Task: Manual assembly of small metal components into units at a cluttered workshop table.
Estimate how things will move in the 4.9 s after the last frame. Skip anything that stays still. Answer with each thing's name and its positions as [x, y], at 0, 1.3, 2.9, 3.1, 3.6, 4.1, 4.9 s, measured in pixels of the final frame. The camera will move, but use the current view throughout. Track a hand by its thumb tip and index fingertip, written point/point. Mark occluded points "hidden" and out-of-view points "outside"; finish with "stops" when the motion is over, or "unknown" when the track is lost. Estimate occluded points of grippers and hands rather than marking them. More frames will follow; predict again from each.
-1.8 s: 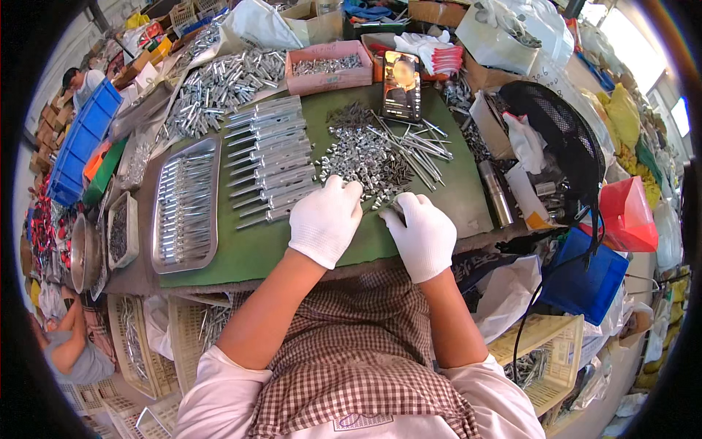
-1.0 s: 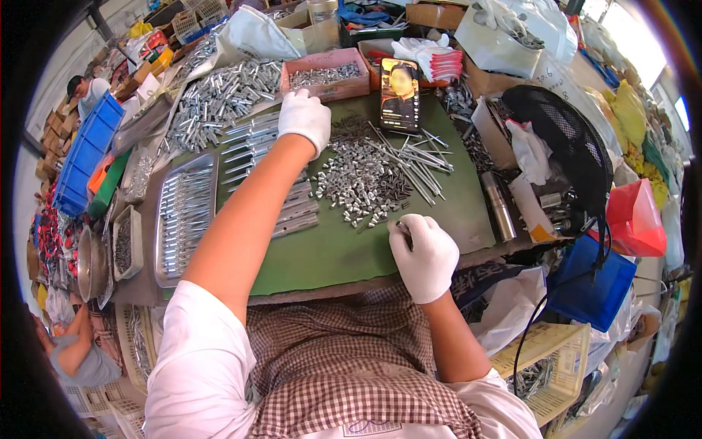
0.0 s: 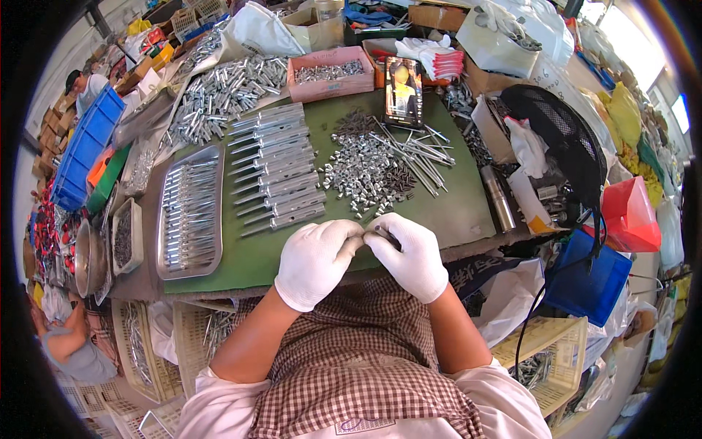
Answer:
short dark metal hand tool: [386, 236] [406, 235] hidden [325, 130] [367, 246] [413, 228] [417, 239]
left hand: [353, 244]/[354, 235] [374, 241]/[375, 233] [339, 240]/[344, 227] [329, 236]/[334, 219] [335, 251]/[334, 245] [350, 204]/[349, 199] [296, 243]/[290, 227]
right hand: [367, 240]/[371, 233] [389, 238]/[393, 231] [328, 125]/[342, 124] [325, 138]/[335, 134] [351, 255]/[352, 243] [401, 228]/[406, 221] [407, 238]/[402, 223]

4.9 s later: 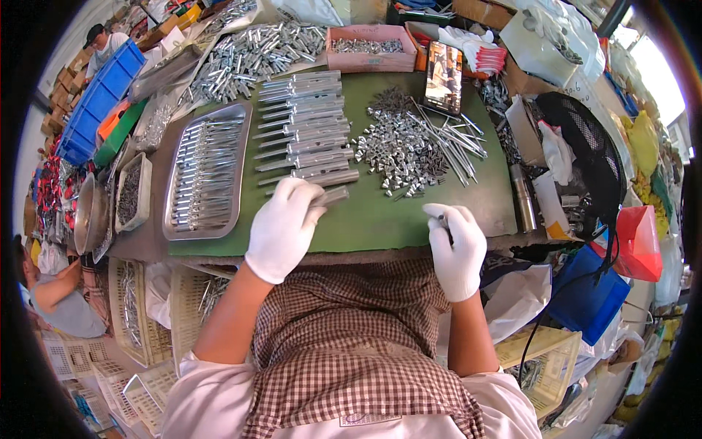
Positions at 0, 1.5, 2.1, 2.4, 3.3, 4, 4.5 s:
silver metal tube with rod: [321, 200] [298, 249] [301, 258] [300, 249] [353, 237] [375, 221] [370, 225]
silver metal tube with rod: [321, 181] [321, 181] [321, 181] [293, 194] [320, 192] stops
short dark metal hand tool: [445, 225] [380, 231] [366, 230] [395, 215] [455, 182] [401, 203] [394, 218]
left hand: [320, 213]/[316, 195] [315, 260]/[314, 214] [309, 263]/[319, 244] [304, 259]/[307, 247] [342, 249]/[351, 234] [365, 235]/[372, 219] [364, 238]/[370, 222]
right hand: [435, 223]/[432, 207] [357, 237]/[354, 235] [345, 234]/[346, 232] [317, 214]/[314, 206] [454, 185]/[456, 179] [400, 207]/[403, 199] [387, 222]/[394, 213]

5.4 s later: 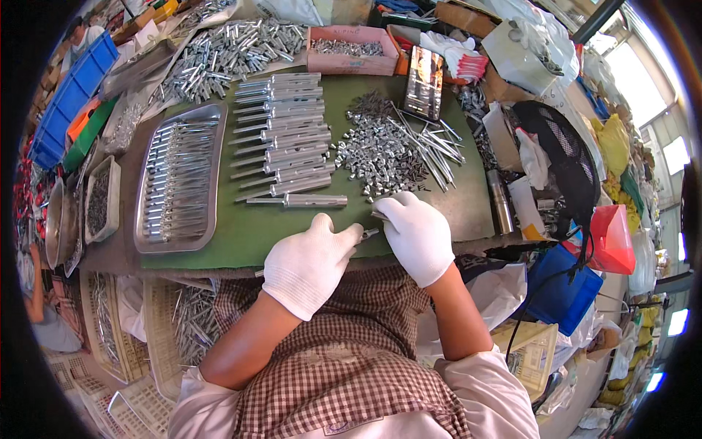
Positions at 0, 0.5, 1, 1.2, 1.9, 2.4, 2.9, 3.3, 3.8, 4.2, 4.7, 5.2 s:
silver metal tube with rod: [363, 236] [359, 238] [358, 232] [358, 235] [360, 236] [361, 233] [180, 347] hidden hidden hidden hidden hidden
silver metal tube with rod: [299, 200] [299, 200] [299, 200] [299, 200] [299, 200] [299, 200] [299, 200] [305, 197] [313, 210] [309, 203] [339, 229] [351, 237]
short dark metal hand tool: [381, 216] [384, 231] [374, 231] [374, 236] [412, 202] [414, 211] [415, 199] [403, 201] [388, 204] [404, 214] [390, 225] [402, 224]
left hand: [348, 250]/[353, 234] [348, 249]/[352, 232] [349, 249]/[351, 237] [348, 249]/[352, 238] [348, 247]/[353, 233] [343, 243]/[337, 232] [182, 331]/[178, 332] [285, 234]/[290, 213] [304, 219]/[302, 206] [306, 218]/[307, 199] [331, 244]/[342, 215] [343, 248]/[359, 227]
right hand: [387, 220]/[383, 210] [375, 236]/[375, 216] [367, 236]/[368, 224] [368, 240]/[370, 230] [427, 184]/[400, 212] [432, 190]/[405, 223] [431, 179]/[407, 211] [375, 206]/[365, 195] [376, 198]/[357, 178] [385, 212]/[367, 201] [369, 227]/[363, 222] [384, 226]/[380, 233]

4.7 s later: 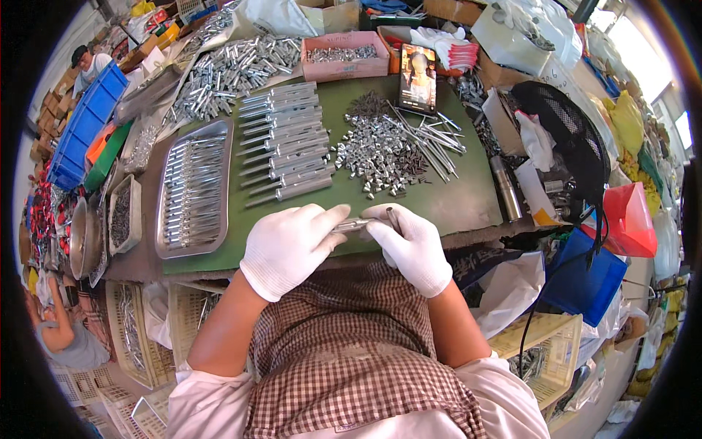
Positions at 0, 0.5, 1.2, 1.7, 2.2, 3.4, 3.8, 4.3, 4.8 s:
silver metal tube with rod: [344, 226] [356, 233] [373, 232] [375, 230] [372, 232] [372, 230] [366, 229] [377, 231] [307, 258]
short dark metal hand tool: [394, 219] [406, 218] [424, 200] [409, 195] [395, 215] [389, 228] [378, 227] [422, 195] [430, 197]
left hand: [336, 240]/[344, 211] [347, 243]/[362, 222] [357, 244]/[366, 232] [363, 242]/[367, 229] [364, 241]/[369, 227] [364, 244]/[366, 232] [363, 247]/[362, 238] [365, 242]/[370, 227] [369, 239]/[363, 236]
right hand: [373, 222]/[368, 218] [388, 221]/[386, 228] [410, 202]/[413, 196] [407, 204]/[410, 195] [380, 222]/[386, 213] [385, 231]/[383, 221] [384, 232]/[382, 221] [443, 175]/[414, 197] [419, 188]/[406, 218]

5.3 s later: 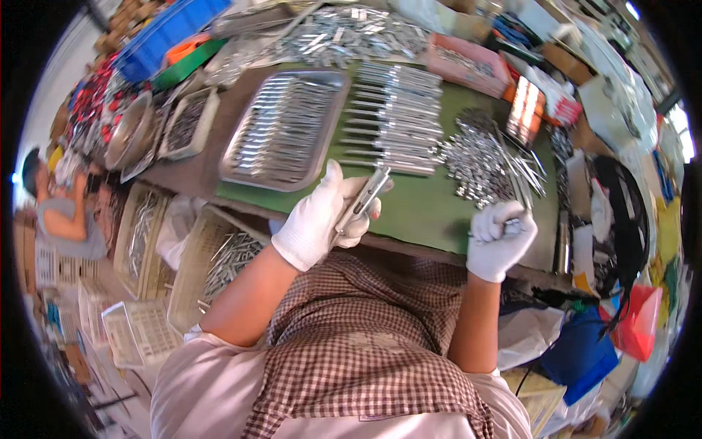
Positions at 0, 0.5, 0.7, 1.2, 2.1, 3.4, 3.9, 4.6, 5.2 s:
silver metal tube with rod: [392, 167] [392, 167] [392, 167] [407, 172] [426, 220] [450, 227] stops
short dark metal hand tool: [512, 223] [513, 212] hidden hidden [468, 224] [491, 213] [470, 224] [485, 227] [464, 229]
left hand: [339, 164]/[384, 188] [204, 258]/[210, 255] [220, 283]/[220, 283] [402, 178]/[403, 159] [415, 230]/[428, 207] [434, 232]/[442, 221] [437, 233]/[444, 218] [438, 233]/[443, 223] [438, 237]/[446, 226]
right hand: [528, 208]/[504, 227] [525, 195]/[503, 217] [516, 196]/[493, 212] [463, 210]/[456, 202] [457, 221]/[447, 219] [480, 217]/[487, 211] [459, 223]/[469, 218] [480, 226]/[480, 220] [459, 231]/[462, 218]

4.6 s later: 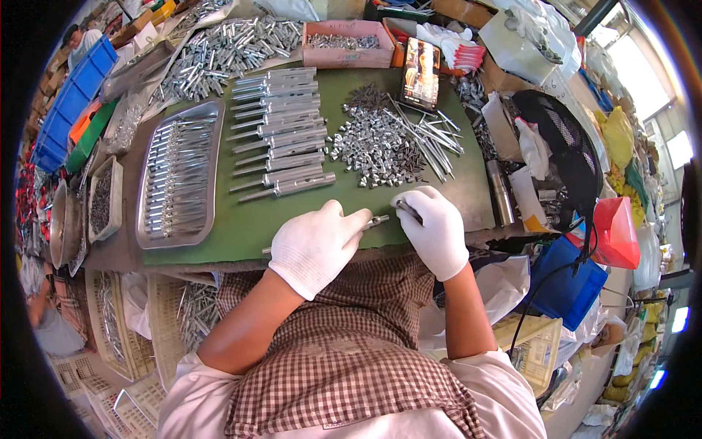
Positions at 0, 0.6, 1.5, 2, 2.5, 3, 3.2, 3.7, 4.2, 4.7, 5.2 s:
silver metal tube with rod: [291, 188] [291, 188] [291, 188] [291, 188] [291, 188] [291, 188] [291, 188] [291, 188] [317, 193] [308, 202] [358, 232]
short dark metal hand tool: [408, 210] [383, 220] [419, 194] [433, 196] hidden hidden hidden hidden hidden [404, 221] [396, 218]
loose white glove with red cuff: [533, 148] [533, 148] [533, 148] [533, 148] [533, 148] [532, 147] [414, 185] [470, 232] [524, 137] [530, 138] [530, 138]
left hand: [358, 233]/[361, 220] [359, 236]/[365, 223] [357, 236]/[362, 219] [356, 232]/[349, 221] [179, 311]/[170, 297] [311, 202]/[317, 179] [310, 206]/[316, 183] [304, 203]/[311, 178] [311, 205]/[311, 188] [307, 220]/[307, 192] [344, 248]/[347, 222]
right hand: [402, 210]/[400, 204] [380, 224]/[378, 210] [431, 172]/[405, 200] [445, 179]/[420, 211] [403, 178]/[386, 198] [533, 151]/[545, 144] [434, 192]/[433, 166] [480, 240]/[480, 223] [530, 143]/[538, 135] [389, 223]/[384, 203] [377, 220]/[366, 219]

